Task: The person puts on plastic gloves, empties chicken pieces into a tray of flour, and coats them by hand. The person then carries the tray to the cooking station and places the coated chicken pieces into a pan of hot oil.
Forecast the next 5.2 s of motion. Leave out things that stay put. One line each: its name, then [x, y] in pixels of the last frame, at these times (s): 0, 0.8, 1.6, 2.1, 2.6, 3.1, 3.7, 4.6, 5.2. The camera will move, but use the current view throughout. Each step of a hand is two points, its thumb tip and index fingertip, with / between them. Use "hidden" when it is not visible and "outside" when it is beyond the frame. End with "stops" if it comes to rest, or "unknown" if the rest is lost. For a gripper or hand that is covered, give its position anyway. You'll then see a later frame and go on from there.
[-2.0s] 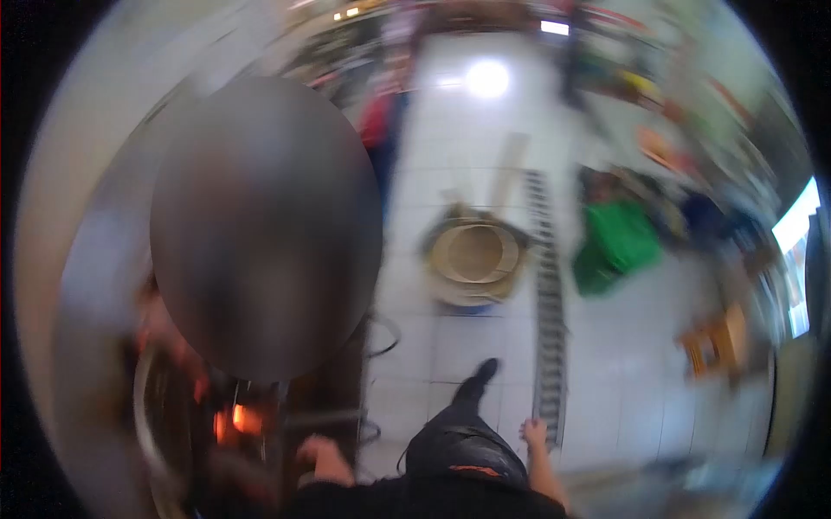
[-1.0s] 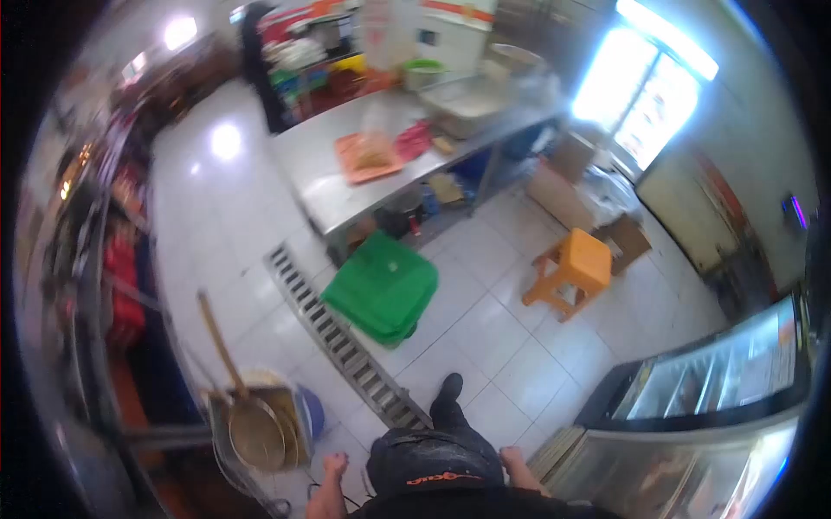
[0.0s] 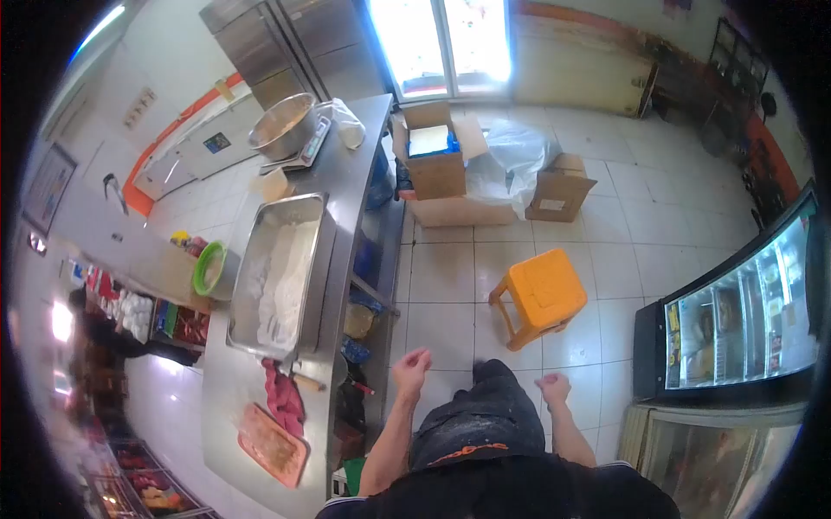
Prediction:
printed plastic glove packet: hidden hidden [470, 123] [459, 135] [459, 132] [458, 133] [457, 127] [463, 83] hidden
clear plastic gloves: hidden hidden hidden hidden hidden hidden [472, 122] [484, 86] [394, 83]
left hand: [428, 354]/[425, 351] [396, 137]/[411, 141] [433, 180]/[426, 187] [435, 169]/[428, 177] [437, 170]/[430, 179] [436, 167]/[429, 177] [434, 161]/[427, 172] [436, 133]/[428, 136] [386, 94]/[386, 96]
right hand: [536, 383]/[547, 379] [384, 104]/[383, 90] [482, 123]/[482, 122] [476, 131]/[475, 130] [474, 129]/[472, 127] [472, 131]/[473, 131] [469, 125]/[469, 124] [485, 82]/[485, 86] [409, 76]/[406, 76]

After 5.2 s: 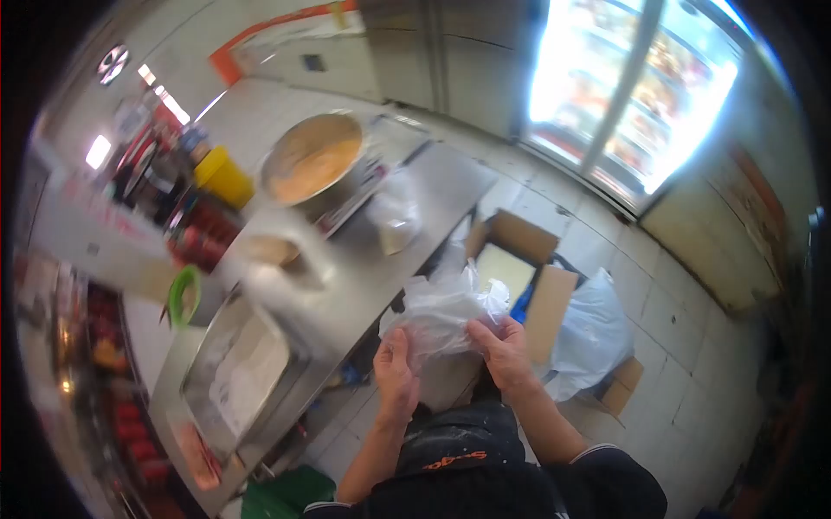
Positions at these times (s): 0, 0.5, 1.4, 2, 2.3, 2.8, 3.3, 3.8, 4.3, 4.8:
clear plastic gloves: [444, 311] [258, 398] [216, 444] [208, 478] [204, 486] [200, 491] [213, 507] [215, 504] [221, 506] [208, 507]
left hand: [408, 336]/[414, 326] [272, 437]/[270, 431] [211, 455]/[214, 452] [206, 486]/[205, 486] [201, 503]/[199, 505] [204, 501]/[206, 497] [211, 512]/[212, 505] [219, 507]/[221, 502] [217, 505]/[224, 509] [218, 509]/[219, 510]
right hand: [476, 323]/[476, 310] [293, 414]/[314, 388] [218, 440]/[219, 438] [211, 478]/[210, 472] [201, 459]/[201, 459] [199, 489]/[198, 486] [203, 488]/[205, 489] [211, 501]/[211, 496] [211, 493]/[211, 489] [205, 508]/[200, 504]

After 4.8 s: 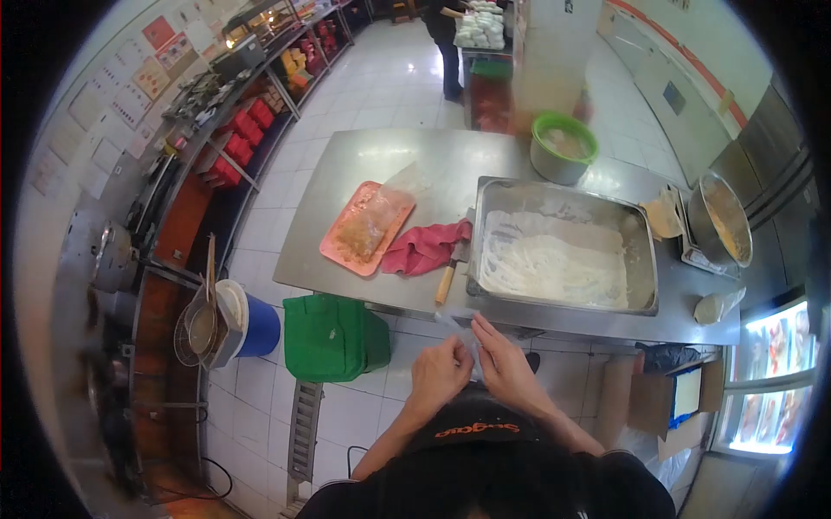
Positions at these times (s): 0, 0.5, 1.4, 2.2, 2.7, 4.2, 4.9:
clear plastic gloves: [465, 341] [469, 324] [493, 338] hidden hidden hidden hidden
left hand: [469, 353]/[459, 352] [482, 349]/[473, 341] [498, 366]/[491, 354] [544, 399]/[545, 392] [465, 344]/[457, 327] [481, 338]/[478, 338] [470, 323]/[485, 320]
right hand: [484, 347]/[475, 331] [497, 349]/[484, 330] [495, 340]/[489, 325] [584, 307]/[542, 277] [487, 340]/[483, 340] [489, 344]/[496, 348] [478, 350]/[486, 346]

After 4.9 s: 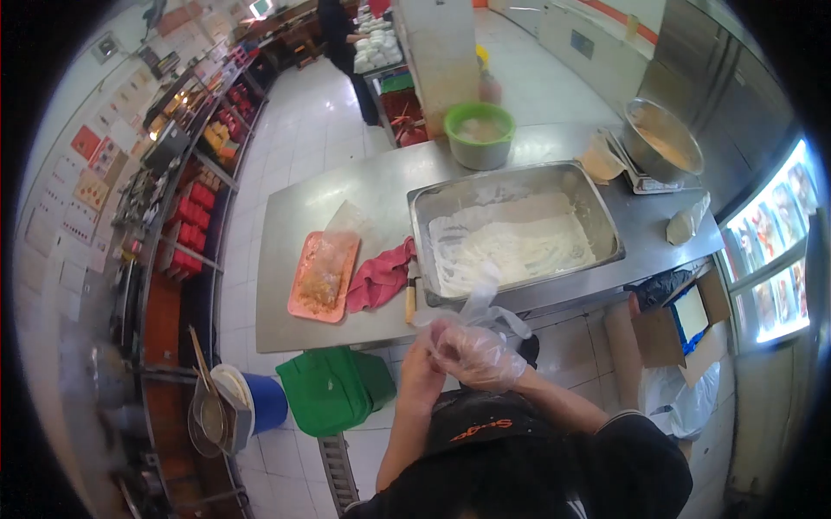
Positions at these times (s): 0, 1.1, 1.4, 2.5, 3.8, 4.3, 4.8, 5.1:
clear plastic flour bag: [687, 221] [687, 221] [687, 221] [687, 221] [657, 189] [566, 199] [549, 196] [542, 200]
left hand: [431, 335]/[445, 327] [420, 313]/[413, 297] [390, 303]/[418, 274] [632, 314]/[627, 315] [674, 132]/[671, 130] [510, 189]/[508, 185] [494, 193]/[494, 191] [494, 192]/[494, 190]
right hand: [440, 358]/[447, 352] [451, 359]/[433, 336] [450, 360]/[432, 332] [710, 258]/[672, 207] [694, 221]/[675, 211] [589, 175]/[592, 151] [560, 177]/[565, 151] [554, 176]/[557, 152]

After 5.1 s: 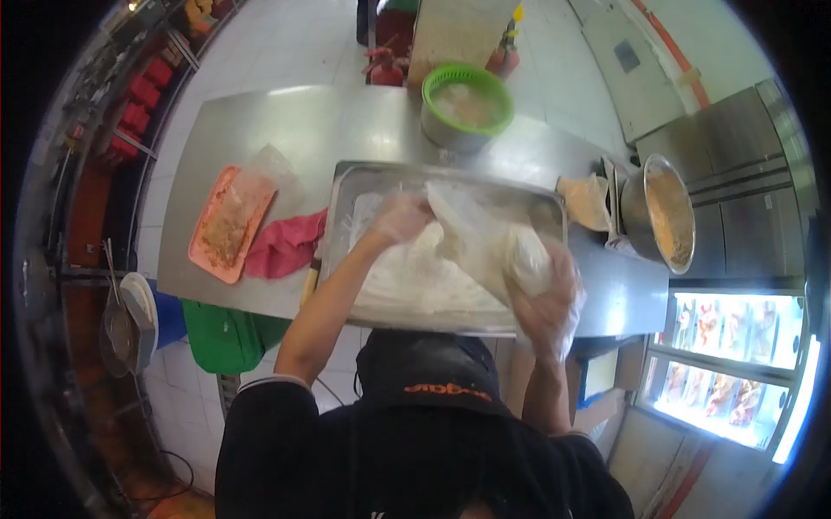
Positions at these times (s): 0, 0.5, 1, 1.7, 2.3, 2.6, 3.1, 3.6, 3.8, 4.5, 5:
green plastic colander: [467, 100] [467, 100] [467, 100] [467, 100] [467, 100] [467, 99] [469, 98] [490, 71] [480, 81] [497, 55] [507, 60]
clear plastic flour bag: [496, 249] [537, 250] [542, 254] [645, 308] [600, 298] stops
steel tray of flour: [439, 250] [439, 250] [439, 250] [439, 250] [439, 250] [445, 247] [440, 249] [443, 248] [448, 241] [452, 204] [455, 199]
raw chicken pieces: [465, 105] [465, 105] [465, 105] [465, 105] [465, 105] [468, 104] [470, 99] [481, 67] [477, 78] [486, 36] [501, 38]
left hand: [439, 219]/[441, 213] [471, 218]/[467, 212] [608, 241]/[605, 231] [699, 307]/[694, 299] [566, 278]/[571, 264] [396, 290]/[392, 278] [392, 290]/[385, 284] [405, 327]/[395, 315] [413, 322]/[407, 309] [421, 277]/[409, 265] [424, 271]/[415, 262]
right hand: [521, 274]/[545, 246] [590, 271]/[599, 258] [591, 286]/[568, 262] [620, 302]/[608, 287] [591, 262]/[584, 258] [497, 127]/[498, 140] [493, 106]/[493, 111] [511, 101]/[507, 101] [504, 102]/[501, 104] [515, 93]/[512, 92] [515, 99]/[514, 97]

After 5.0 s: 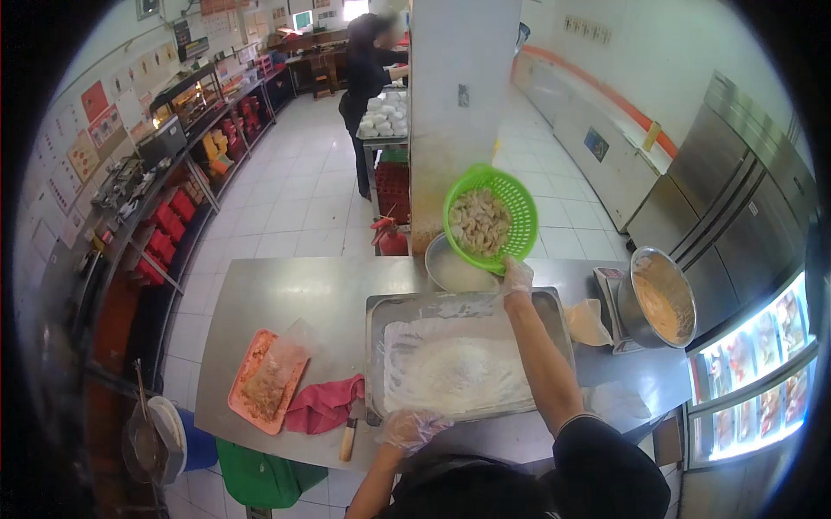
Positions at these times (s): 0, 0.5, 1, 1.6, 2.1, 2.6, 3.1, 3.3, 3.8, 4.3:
green plastic colander: [491, 219] [487, 217] [475, 263] [488, 311] [459, 250] [466, 263] stops
steel tray of flour: [467, 357] [467, 356] [465, 357] [465, 357] [457, 386] [451, 398] stops
raw chicken pieces: [479, 222] [474, 221] [469, 266] [463, 393] stops
left hand: [448, 425]/[439, 418] [445, 425]/[439, 419] [447, 425]/[436, 419] [447, 426]/[437, 418] [433, 455]/[424, 448] [420, 382]/[407, 383] [426, 401]/[407, 402] [445, 402]/[449, 401] [452, 403]/[454, 410] [439, 380]/[430, 384]
right hand: [503, 260]/[502, 257] [503, 256]/[499, 259] [508, 291]/[512, 293] [528, 338]/[526, 327] [493, 272]/[497, 277] [476, 373]/[483, 367] [479, 389]/[492, 382] [456, 399]/[463, 392] [461, 405]/[470, 396] [470, 385]/[480, 374]

